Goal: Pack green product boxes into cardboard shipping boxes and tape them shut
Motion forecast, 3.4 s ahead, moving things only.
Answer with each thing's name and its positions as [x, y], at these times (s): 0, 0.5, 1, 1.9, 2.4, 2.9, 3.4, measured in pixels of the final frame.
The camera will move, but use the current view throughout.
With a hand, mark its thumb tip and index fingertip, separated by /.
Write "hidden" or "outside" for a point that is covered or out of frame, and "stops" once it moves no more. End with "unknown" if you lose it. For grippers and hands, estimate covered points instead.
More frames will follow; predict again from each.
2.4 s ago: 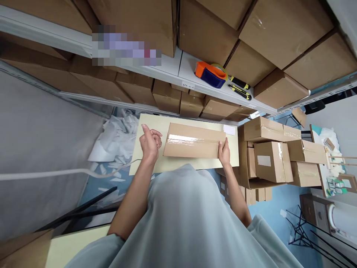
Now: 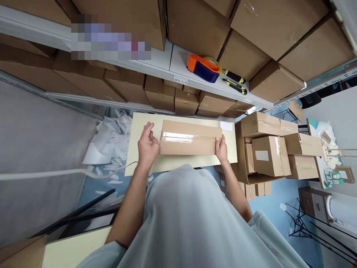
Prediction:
long taped cardboard shipping box: [190, 138] [191, 138] [189, 136] [231, 182] [238, 196] [240, 221] outside
right hand: [218, 138]/[220, 133] [217, 138]/[219, 133] [220, 139]/[218, 138] [265, 213]/[260, 204] [273, 225]/[267, 216] [272, 264]/[265, 254] outside

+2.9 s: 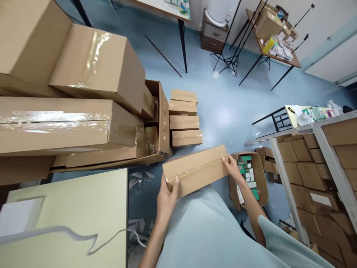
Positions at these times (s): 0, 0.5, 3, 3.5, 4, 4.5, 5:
long taped cardboard shipping box: [196, 170] [228, 169] [203, 148] stops
left hand: [177, 178]/[168, 169] [209, 171]/[204, 162] [203, 113]/[201, 117] [166, 197]/[160, 188] outside outside [277, 229]/[272, 224]
right hand: [223, 157]/[221, 151] [254, 169]/[252, 163] [211, 109]/[211, 114] [182, 156]/[177, 154] outside outside outside/[268, 261]

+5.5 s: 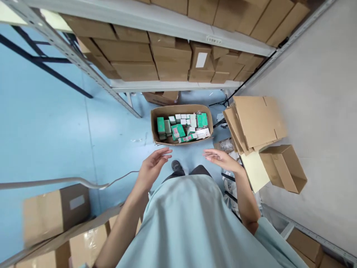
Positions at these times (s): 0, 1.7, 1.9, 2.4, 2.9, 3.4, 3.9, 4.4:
green product box with pink bottle picture: [191, 137] [186, 133] [187, 136] [186, 135] [185, 133] [184, 127] [210, 135] [267, 224]
right hand: [207, 159]/[202, 152] [188, 136]/[191, 134] [188, 138]/[191, 136] [188, 138]/[192, 134] [189, 134]/[194, 133] [194, 132]/[197, 131] [217, 152]/[218, 146] [254, 235]/[249, 220]

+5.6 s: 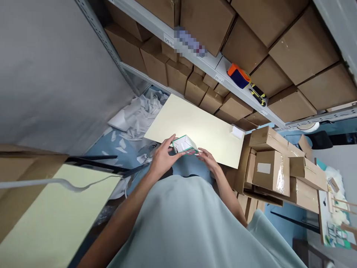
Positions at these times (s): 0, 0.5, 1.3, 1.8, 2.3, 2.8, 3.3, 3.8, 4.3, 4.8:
green product box with pink bottle picture: [185, 145] [187, 135] [185, 132] [184, 132] [186, 133] [188, 136] [192, 136] [195, 136] [191, 134] [191, 123]
left hand: [184, 152]/[177, 135] [185, 139]/[190, 126] [181, 135]/[183, 130] [182, 134]/[181, 133] [183, 135]/[184, 136] [184, 133]/[183, 131] [190, 137]/[189, 131] [191, 136]/[193, 132] [189, 131]/[189, 128] [179, 118]/[179, 115]
right hand: [198, 153]/[197, 150] [189, 136]/[187, 133] [186, 136]/[183, 134] [184, 133]/[185, 133] [186, 133]/[186, 132] [193, 136]/[193, 132] [196, 133]/[192, 132] [197, 138]/[195, 131] [189, 139]/[189, 130] [204, 126]/[208, 126]

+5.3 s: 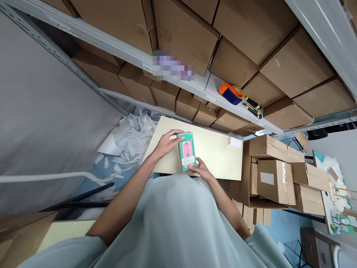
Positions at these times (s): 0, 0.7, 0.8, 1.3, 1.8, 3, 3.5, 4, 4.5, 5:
green product box with pink bottle picture: [187, 151] [190, 144] [191, 144] [195, 142] [192, 142] [190, 149] [191, 150] [193, 154] [193, 151] [194, 154]
left hand: [184, 138]/[183, 134] [187, 135]/[182, 127] [188, 138]/[178, 126] [195, 158]/[191, 149] [191, 157]/[186, 147] [187, 162]/[183, 151] [193, 163]/[183, 152] [190, 166]/[185, 155] [195, 165]/[185, 151] [192, 166]/[189, 157]
right hand: [188, 167]/[191, 161] [188, 160]/[195, 147] [190, 158]/[195, 149] [195, 158]/[195, 151] [190, 152]/[195, 143] [191, 153]/[199, 135] [190, 145]/[201, 132] [196, 149]/[200, 137] [191, 148]/[203, 137] [195, 151]/[201, 138]

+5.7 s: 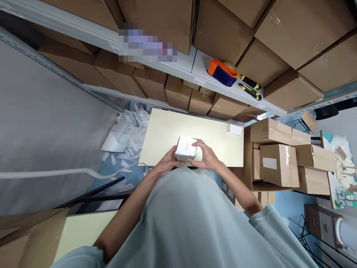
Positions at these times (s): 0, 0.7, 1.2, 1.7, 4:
green product box with pink bottle picture: [186, 149] [185, 148] [184, 145] [174, 153] [155, 124]
left hand: [186, 163]/[185, 149] [178, 161]/[177, 141] [174, 160]/[175, 152] [170, 160]/[171, 146] [137, 132]/[137, 132]
right hand: [188, 161]/[190, 145] [185, 160]/[191, 145] [190, 131]/[195, 134] unknown

